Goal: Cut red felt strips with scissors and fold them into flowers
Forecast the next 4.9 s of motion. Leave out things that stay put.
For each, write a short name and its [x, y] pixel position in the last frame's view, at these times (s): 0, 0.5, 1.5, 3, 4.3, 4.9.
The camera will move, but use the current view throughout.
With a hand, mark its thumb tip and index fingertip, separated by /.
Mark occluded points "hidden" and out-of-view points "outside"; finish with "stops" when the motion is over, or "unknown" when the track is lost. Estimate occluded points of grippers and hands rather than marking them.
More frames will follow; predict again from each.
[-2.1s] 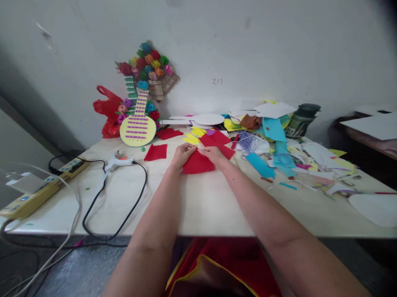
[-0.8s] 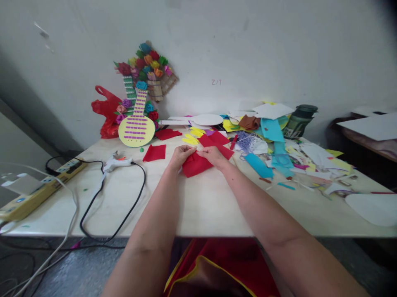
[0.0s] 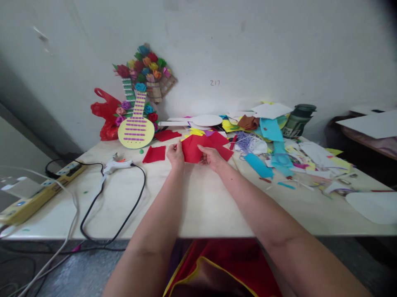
creased red square sheet: [192, 150] [195, 156] [196, 155] [195, 157] [198, 163] [198, 163]
left hand: [180, 141]/[181, 147] [187, 143]/[184, 153] [189, 144]/[188, 150] [188, 143]/[188, 151] [196, 149]/[194, 153] [196, 148]/[193, 151]

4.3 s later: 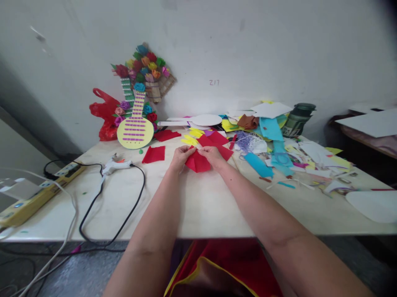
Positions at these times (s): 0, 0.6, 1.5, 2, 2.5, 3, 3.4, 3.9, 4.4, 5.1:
creased red square sheet: [198, 163] [198, 163] [198, 163] [196, 156] [192, 147] [192, 156] [197, 155] stops
left hand: [196, 149]/[193, 152] [196, 147]/[193, 151] [195, 147]/[191, 153] [190, 143]/[186, 151] [180, 141]/[179, 151] [189, 148]/[189, 149] [191, 151]/[186, 154] [193, 153]/[188, 155] stops
right hand: [198, 151]/[199, 154] [197, 151]/[198, 156] [197, 150]/[197, 154] [202, 143]/[200, 151] [192, 152]/[192, 153] [197, 158]/[199, 159] [201, 152]/[208, 154] [201, 153]/[206, 153] [202, 153]/[208, 154] [202, 152]/[200, 149]

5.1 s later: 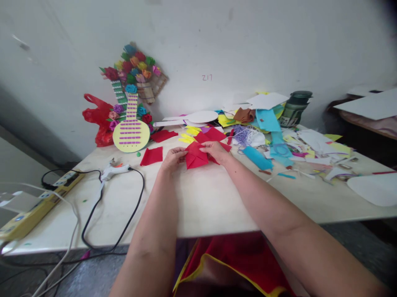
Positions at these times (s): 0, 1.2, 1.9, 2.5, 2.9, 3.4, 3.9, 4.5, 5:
creased red square sheet: [197, 156] [194, 157] [194, 158] [193, 158] [195, 160] [194, 156] [195, 159] [198, 162] [199, 164]
left hand: [188, 153]/[186, 152] [185, 151]/[186, 150] [189, 151]/[188, 145] [192, 153]/[190, 145] [193, 154]/[191, 145] [192, 150]/[193, 151] [195, 154]/[195, 153] [197, 158]/[195, 159] [198, 159]/[197, 159]
right hand: [199, 150]/[197, 147] [199, 147]/[197, 148] [195, 151]/[194, 144] [196, 148]/[197, 152] [196, 149]/[201, 154] [196, 146]/[205, 152] [194, 149]/[201, 154] [195, 148]/[197, 152] [195, 148]/[197, 152]

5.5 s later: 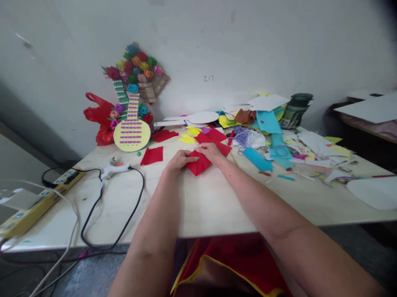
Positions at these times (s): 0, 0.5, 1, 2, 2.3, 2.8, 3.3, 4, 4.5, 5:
creased red square sheet: [198, 164] [194, 158] [191, 156] [191, 152] [193, 151] stops
left hand: [198, 160]/[198, 159] [194, 153]/[194, 153] [192, 150]/[192, 150] [190, 147]/[191, 146] [192, 147]/[193, 145] [190, 147]/[189, 149] [191, 146]/[189, 150] [193, 149]/[193, 150] [191, 148]/[191, 149] [189, 149]/[190, 149]

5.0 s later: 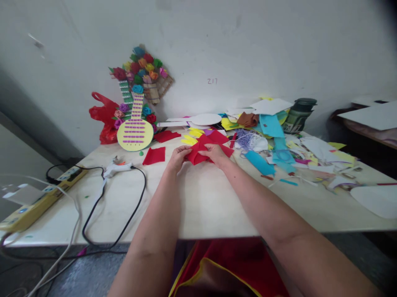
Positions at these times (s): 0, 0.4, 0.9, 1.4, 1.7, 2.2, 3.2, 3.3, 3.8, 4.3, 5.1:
left hand: [192, 151]/[192, 150] [191, 151]/[192, 147] [190, 151]/[191, 148] [194, 152]/[192, 144] [196, 152]/[193, 141] [197, 153]/[193, 142] [197, 150]/[194, 152] stops
right hand: [198, 152]/[199, 150] [199, 151]/[197, 147] [202, 152]/[196, 148] [198, 150]/[196, 147] [204, 142]/[201, 150] [201, 148]/[202, 154] [198, 152]/[199, 154] [198, 151]/[199, 154] [201, 143]/[202, 150] [198, 151]/[201, 155] [199, 145]/[200, 152]

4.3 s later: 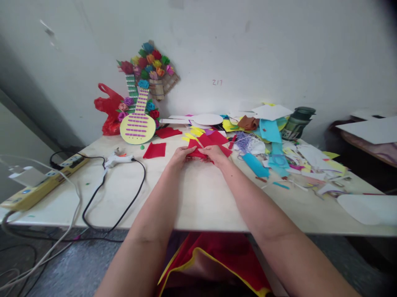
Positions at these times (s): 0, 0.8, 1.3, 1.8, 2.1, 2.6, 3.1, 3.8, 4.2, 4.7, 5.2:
right hand: [198, 149]/[200, 153] [199, 144]/[199, 151] [200, 151]/[204, 151] [200, 151]/[201, 152] [200, 151]/[201, 151] [200, 152]/[201, 150] [202, 152]/[199, 149] [204, 152]/[199, 149] [205, 149]/[199, 144] [202, 148]/[203, 150] [200, 152]/[203, 153]

